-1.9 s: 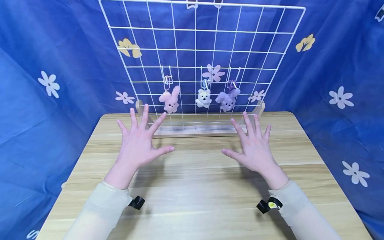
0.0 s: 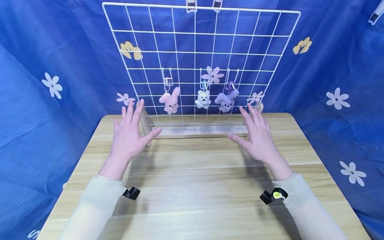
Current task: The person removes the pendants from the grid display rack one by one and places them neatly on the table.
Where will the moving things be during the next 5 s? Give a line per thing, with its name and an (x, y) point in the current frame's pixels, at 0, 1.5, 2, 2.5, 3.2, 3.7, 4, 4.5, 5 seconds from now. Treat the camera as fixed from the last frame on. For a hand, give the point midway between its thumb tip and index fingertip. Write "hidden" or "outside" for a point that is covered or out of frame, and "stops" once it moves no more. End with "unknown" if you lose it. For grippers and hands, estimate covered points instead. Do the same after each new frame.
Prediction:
left hand: (141, 115) (129, 106) stops
right hand: (225, 121) (231, 102) (230, 98) (230, 96) (226, 90) (226, 88) (223, 88) stops

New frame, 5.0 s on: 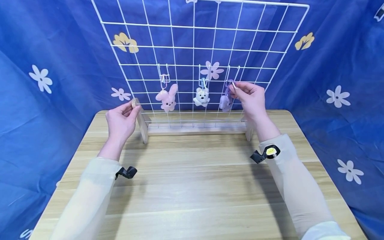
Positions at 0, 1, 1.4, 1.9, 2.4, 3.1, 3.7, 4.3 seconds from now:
purple plush bunny keychain: (226, 103) (227, 105) (228, 105) (229, 108) (232, 110) (234, 116) (235, 123) (234, 136)
right hand: (221, 85) (224, 86) (226, 88) (227, 90) (228, 93) (232, 102) (234, 110) (231, 126)

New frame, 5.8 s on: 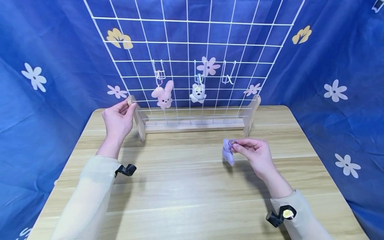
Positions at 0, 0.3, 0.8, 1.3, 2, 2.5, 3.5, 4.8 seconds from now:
purple plush bunny keychain: (228, 153) (229, 157) (227, 162) (225, 164) (219, 161) (220, 159) stops
right hand: (225, 146) (225, 150) (223, 154) (222, 157) (216, 152) (214, 148) (210, 143) (211, 138)

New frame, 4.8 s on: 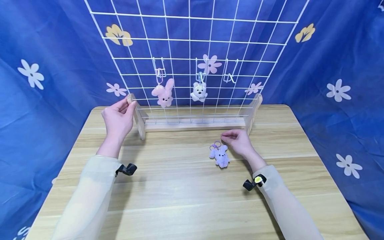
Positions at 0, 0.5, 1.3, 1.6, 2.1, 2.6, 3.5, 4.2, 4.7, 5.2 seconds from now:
right hand: (212, 137) (212, 133) (210, 118) (209, 112) (204, 101) (198, 92) (190, 84) (188, 80) stops

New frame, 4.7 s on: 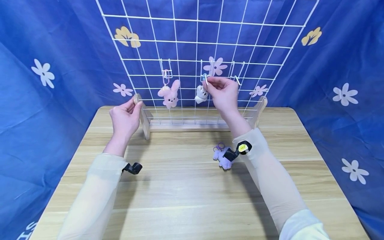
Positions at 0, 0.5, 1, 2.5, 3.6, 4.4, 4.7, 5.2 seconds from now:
white plush puppy keychain: (202, 95) (201, 94) (200, 93) (203, 101) (206, 115) (204, 135) (203, 141) (202, 149)
right hand: (194, 81) (194, 80) (195, 81) (197, 89) (200, 105) (198, 126) (197, 133) (196, 142)

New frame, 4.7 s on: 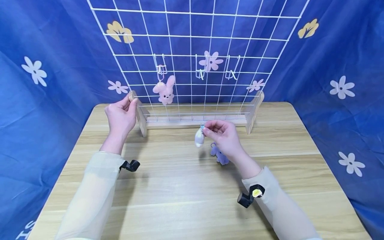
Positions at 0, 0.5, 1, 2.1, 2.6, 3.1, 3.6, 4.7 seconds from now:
white plush puppy keychain: (199, 137) (199, 146) (197, 155) (194, 158) (193, 156) (193, 155) stops
right hand: (193, 130) (192, 139) (190, 148) (187, 152) (186, 151) (184, 146) (183, 145) (184, 135)

